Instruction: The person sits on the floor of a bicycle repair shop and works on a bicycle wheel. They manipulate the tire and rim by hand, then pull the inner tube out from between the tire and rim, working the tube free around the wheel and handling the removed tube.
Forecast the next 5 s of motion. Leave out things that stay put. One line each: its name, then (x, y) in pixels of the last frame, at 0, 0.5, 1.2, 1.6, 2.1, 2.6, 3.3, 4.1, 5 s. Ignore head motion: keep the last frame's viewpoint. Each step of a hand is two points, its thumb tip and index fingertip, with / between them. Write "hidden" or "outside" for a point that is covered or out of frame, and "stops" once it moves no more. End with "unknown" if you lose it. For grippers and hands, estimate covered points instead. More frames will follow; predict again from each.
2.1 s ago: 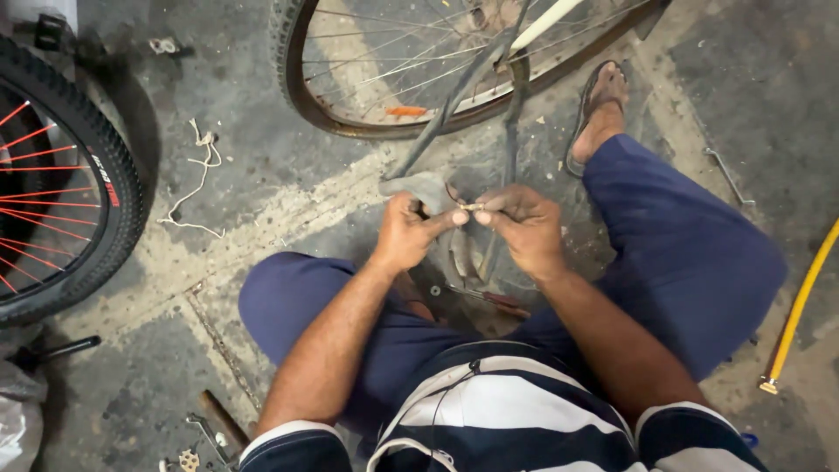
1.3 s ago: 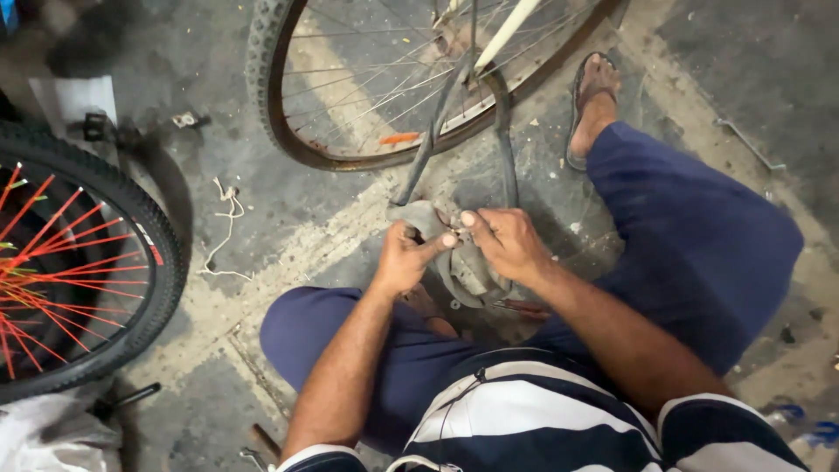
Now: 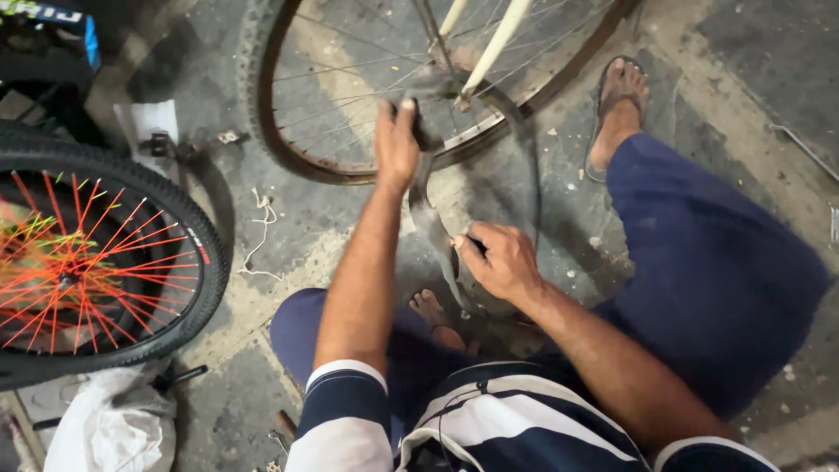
grey rubber inner tube: (422, 197) (353, 152) (475, 256) (485, 246) (507, 237) (502, 222) (483, 228) (497, 229) (501, 227)
left hand: (399, 95)/(390, 99) (342, 183)/(337, 201) (476, 296)/(496, 306) (483, 294)/(507, 307) (476, 254)/(481, 265) (481, 165)/(486, 164) (432, 186)/(419, 161) (475, 206)/(474, 192) (477, 206)/(483, 191)
right hand: (458, 241)/(467, 241) (476, 256)/(491, 247) (474, 210)/(469, 215) (488, 196)/(491, 212) (502, 282)/(498, 254) (506, 279)/(518, 240) (501, 286)/(509, 266) (519, 271)/(521, 263) (516, 265)/(512, 265)

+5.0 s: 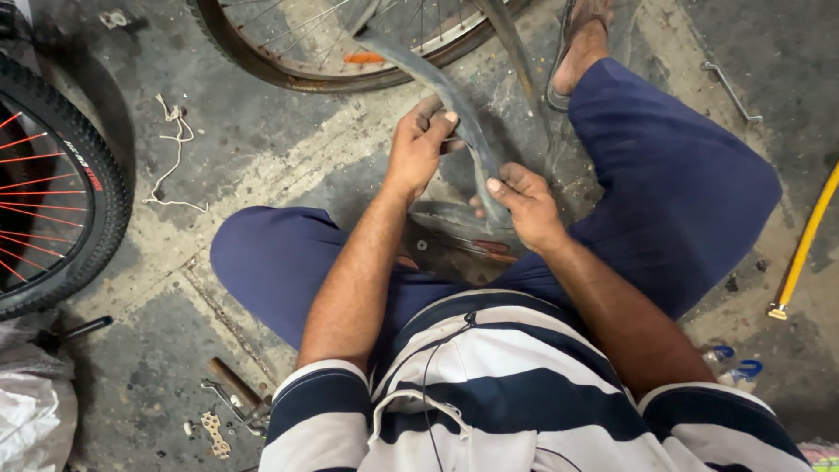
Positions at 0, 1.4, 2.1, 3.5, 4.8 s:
grey rubber inner tube: (477, 142) (476, 147) (471, 146) (461, 125) (433, 135)
left hand: (452, 117)/(458, 102) (460, 130)/(433, 71) (456, 126)/(433, 76) (451, 120)/(442, 73) (378, 71)/(398, 68)
right hand: (491, 182)/(486, 183) (487, 189)/(486, 181) (478, 179)/(477, 168) (482, 190)/(481, 174) (474, 202)/(467, 192)

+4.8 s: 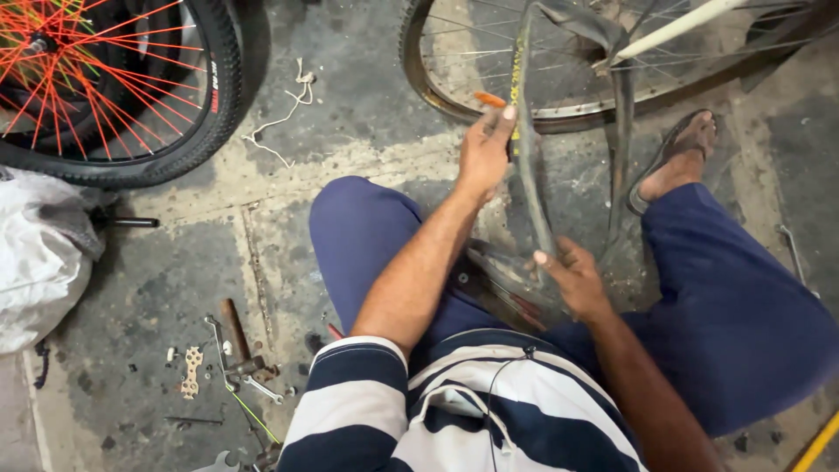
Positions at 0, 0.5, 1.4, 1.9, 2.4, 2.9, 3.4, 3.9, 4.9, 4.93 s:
grey rubber inner tube: (530, 184) (548, 192) (543, 193) (547, 197) (545, 192) (559, 195) (536, 191) (527, 196) (512, 189) (511, 189)
left hand: (512, 113)/(526, 118) (552, 171)/(539, 117) (531, 140)/(549, 125) (541, 186)/(542, 156) (541, 160)/(538, 175) (549, 194)/(551, 164) (533, 142)/(533, 146) (527, 137)/(518, 143) (518, 130)/(512, 116) (518, 126)/(510, 113)
right hand: (539, 257)/(534, 246) (544, 248)/(540, 239) (553, 230)/(539, 220) (541, 229)/(550, 223) (536, 234)/(545, 226) (548, 235)/(556, 228) (546, 239)/(533, 233) (526, 251)/(524, 242) (511, 269)/(505, 258) (510, 269)/(505, 257)

